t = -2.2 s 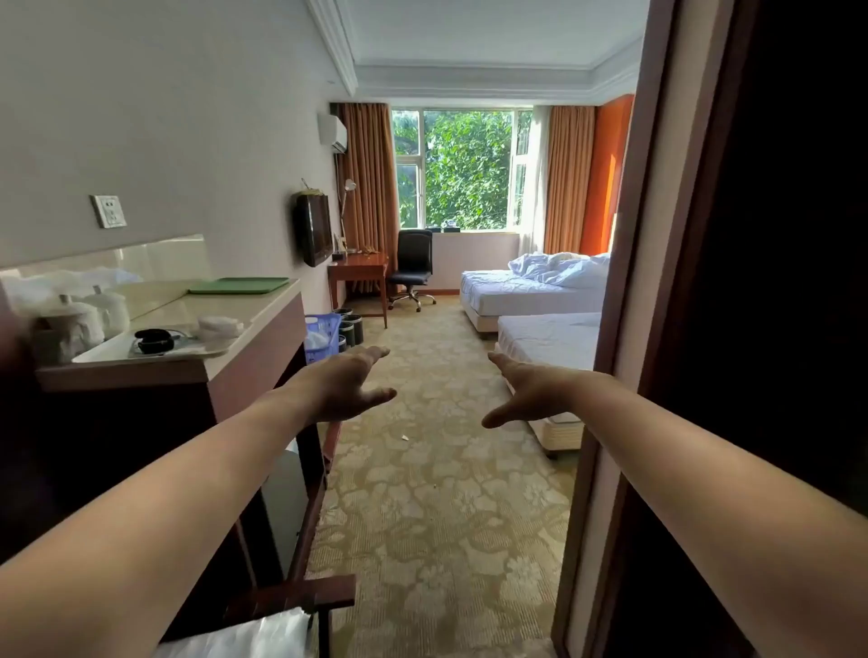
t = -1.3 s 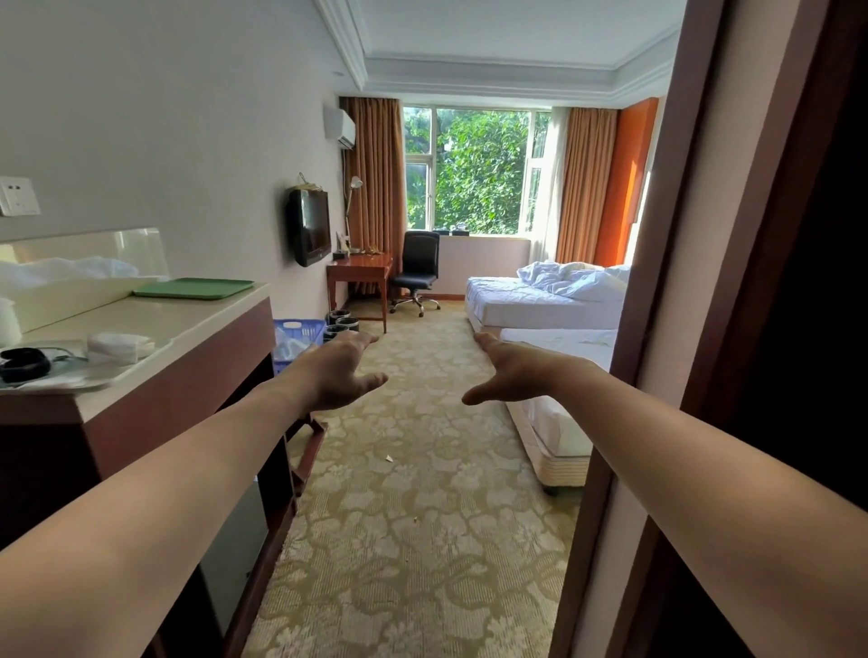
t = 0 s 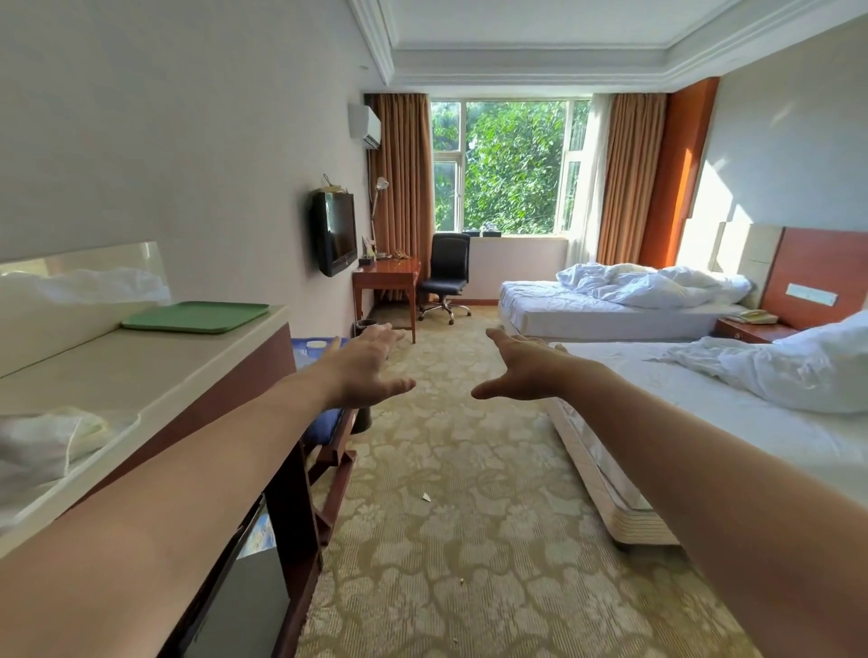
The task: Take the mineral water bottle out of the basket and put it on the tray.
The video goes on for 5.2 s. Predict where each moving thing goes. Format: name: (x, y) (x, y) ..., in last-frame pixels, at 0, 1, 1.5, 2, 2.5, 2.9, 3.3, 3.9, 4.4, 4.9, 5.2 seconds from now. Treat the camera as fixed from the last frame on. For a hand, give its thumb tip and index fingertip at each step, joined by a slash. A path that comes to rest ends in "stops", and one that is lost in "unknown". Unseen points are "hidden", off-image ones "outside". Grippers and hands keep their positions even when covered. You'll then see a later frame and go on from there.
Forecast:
left hand: (415, 380)/(403, 324) (462, 323)/(449, 289) (465, 327)/(452, 296) (444, 308)/(432, 282) (416, 291)/(408, 268) (408, 292)/(401, 271) (417, 283)/(410, 264) (436, 275)/(428, 259) (426, 274)/(417, 259) (400, 264)/(391, 251) (378, 266)/(368, 253)
right hand: (469, 391)/(485, 326) (493, 335)/(502, 295) (491, 337)/(494, 297) (466, 317)/(469, 283) (435, 299)/(441, 269) (424, 297)/(430, 270) (430, 287)/(436, 263) (445, 278)/(446, 257) (434, 277)/(435, 258) (407, 269)/(407, 251) (385, 270)/(382, 253)

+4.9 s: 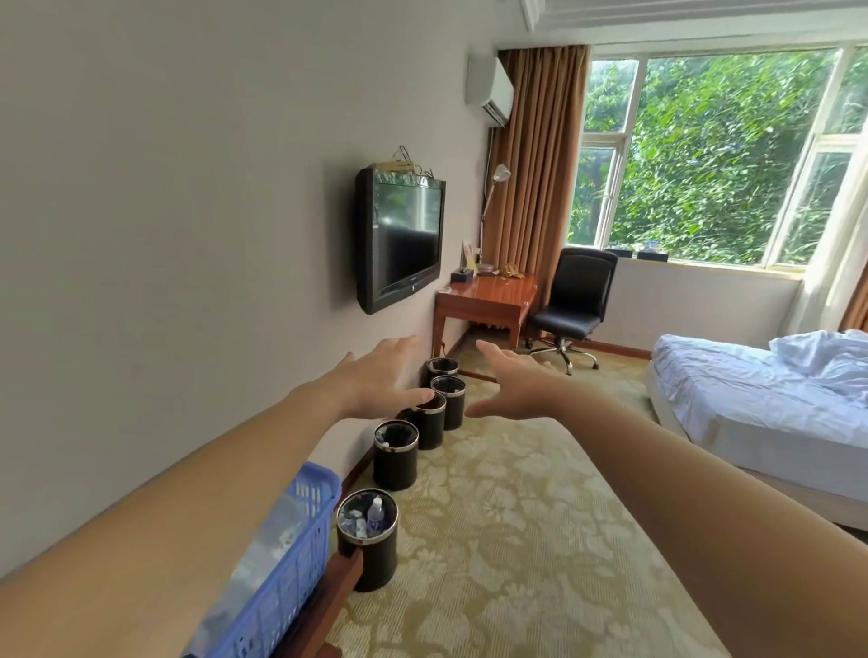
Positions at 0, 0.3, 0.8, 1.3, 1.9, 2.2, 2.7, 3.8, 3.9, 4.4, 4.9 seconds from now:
clear water bottle with white cap: hidden hidden hidden hidden (150, 624) (150, 624) (150, 624) (150, 624) (150, 624) (150, 626) (107, 578)
clear water bottle with white cap: hidden hidden hidden hidden (179, 599) (179, 599) (179, 599) (179, 599) (179, 599) (176, 602) (136, 556)
left hand: (435, 388)/(422, 332) (369, 377)/(355, 326) (265, 377)/(240, 333) (214, 365)/(171, 331) (194, 432)/(132, 414) (182, 478)/(119, 469) (138, 541)/(81, 543) (140, 621)/(129, 623) (141, 628)/(132, 630) (150, 629)/(127, 639) (103, 592)/(80, 592)
right hand: (460, 410)/(475, 337) (394, 391)/(405, 326) (294, 382)/(297, 322) (243, 368)/(228, 314) (221, 433)/(183, 389) (208, 474)/(166, 437) (161, 525)/(130, 504) (149, 615)/(139, 618) (151, 624)/(142, 622) (159, 614)/(141, 620) (109, 558)/(105, 563)

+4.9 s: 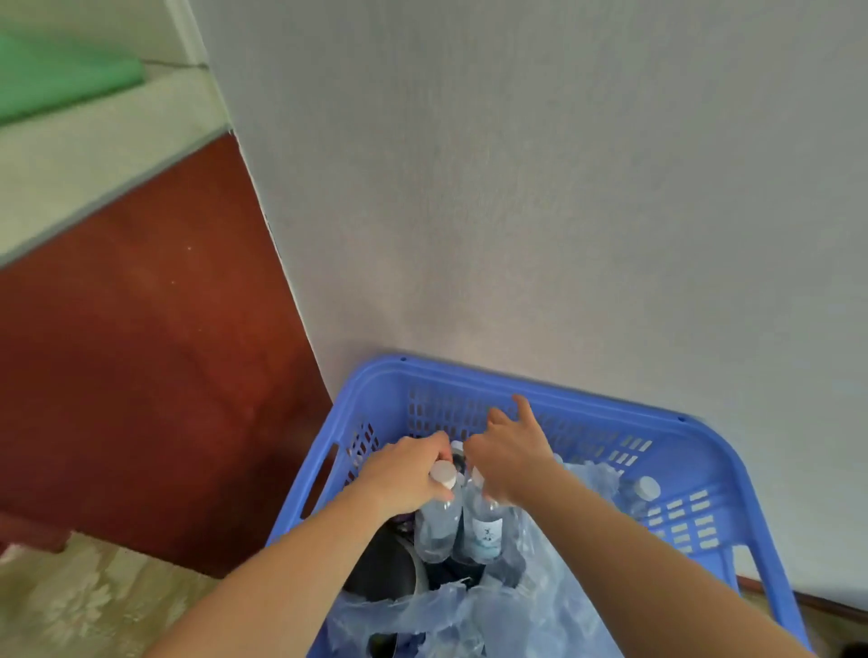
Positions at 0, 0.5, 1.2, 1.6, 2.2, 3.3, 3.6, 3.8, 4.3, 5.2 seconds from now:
clear water bottle with white cap: (438, 517) (411, 416) (333, 219) outside hidden outside outside outside outside outside
clear water bottle with white cap: (484, 518) (476, 401) (455, 172) outside outside outside outside outside outside outside
left hand: (452, 489)/(444, 464) (426, 372)/(418, 339) (372, 132)/(348, 77) outside unknown
right hand: (486, 462)/(483, 458) (471, 340)/(456, 308) (422, 90)/(418, 36) outside unknown

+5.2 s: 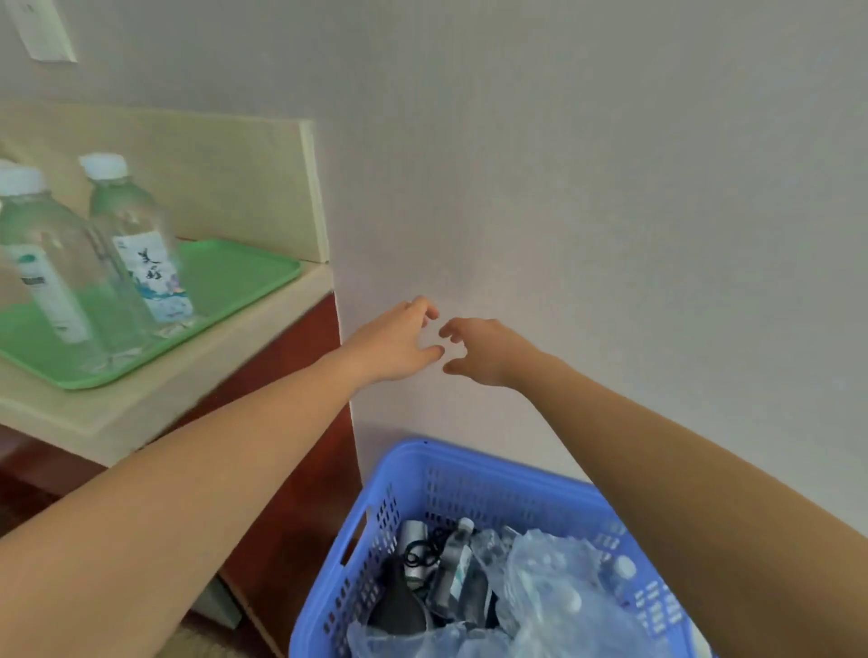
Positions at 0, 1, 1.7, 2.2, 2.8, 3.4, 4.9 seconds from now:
clear water bottle with white cap: (452, 567) (452, 567) (452, 567) (459, 558) (452, 557) (417, 442) outside
clear water bottle with white cap: hidden hidden hidden hidden (499, 537) (461, 448) (225, 58)
left hand: (444, 350)/(435, 316) (477, 544)/(474, 521) (460, 584)/(443, 553) (463, 601)/(445, 563) (458, 567)/(456, 568) (422, 457)/(425, 451) outside
right hand: (444, 366)/(443, 331) (500, 551)/(494, 553) (504, 589)/(510, 538) (508, 599)/(492, 552) (487, 526)/(492, 518) (462, 450)/(467, 437) outside/(174, 27)

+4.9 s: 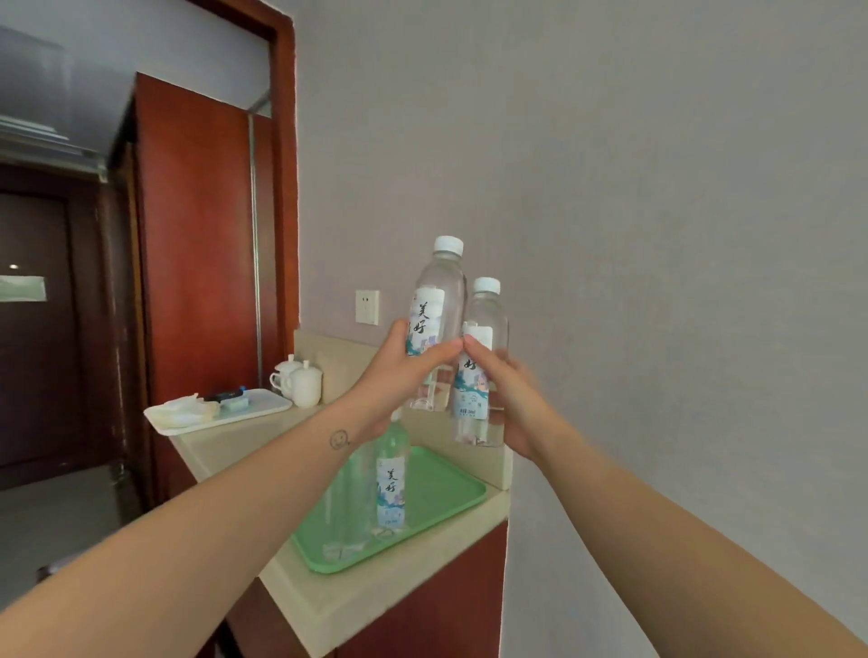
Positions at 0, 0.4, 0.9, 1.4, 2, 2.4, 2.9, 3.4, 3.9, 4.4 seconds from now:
clear water bottle with white cap: (435, 323) (365, 276) (343, 334) (359, 401) (361, 426) stops
clear water bottle with white cap: (481, 362) (417, 301) (394, 344) (399, 398) (401, 418) stops
left hand: (462, 340)/(442, 325) (371, 272)/(367, 275) (355, 340)/(344, 331) (371, 414)/(354, 399) (378, 443)/(356, 432) (361, 442)/(343, 424) (310, 457)/(283, 441) (479, 652)/(470, 605) outside outside
right hand: (458, 342)/(462, 354) (389, 286)/(401, 285) (371, 338)/(388, 314) (379, 410)/(389, 382) (385, 434)/(391, 410) (390, 432)/(408, 398) (428, 462)/(448, 444) (562, 615)/(559, 600) outside outside

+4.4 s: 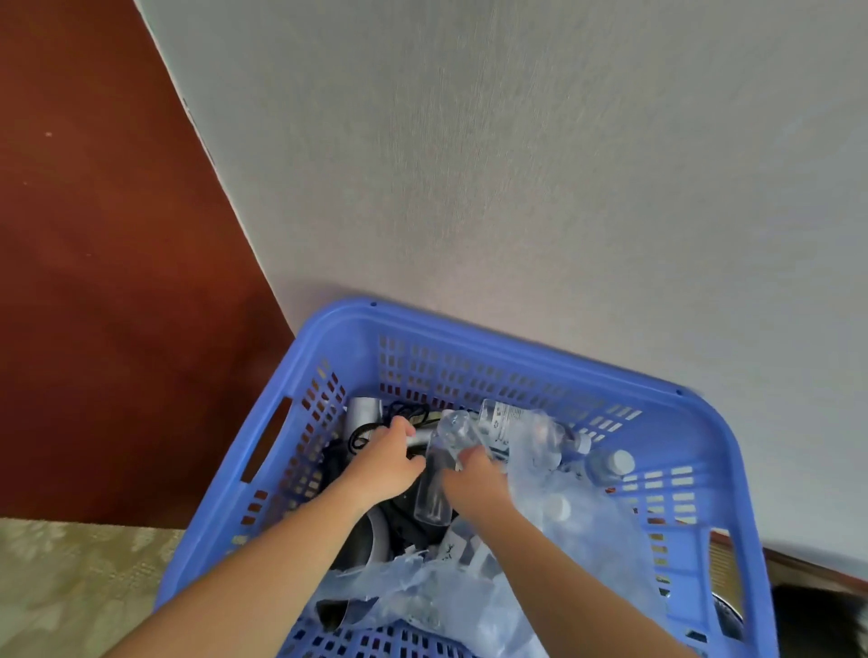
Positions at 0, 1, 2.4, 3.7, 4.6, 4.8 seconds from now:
clear water bottle with white cap: (438, 482) (442, 479) (415, 448) hidden hidden hidden
left hand: (422, 452)/(412, 432) (462, 487)/(417, 461) (430, 434)/(440, 445) unknown
right hand: (448, 472)/(459, 464) (459, 471)/(475, 460) (513, 449)/(494, 433) unknown

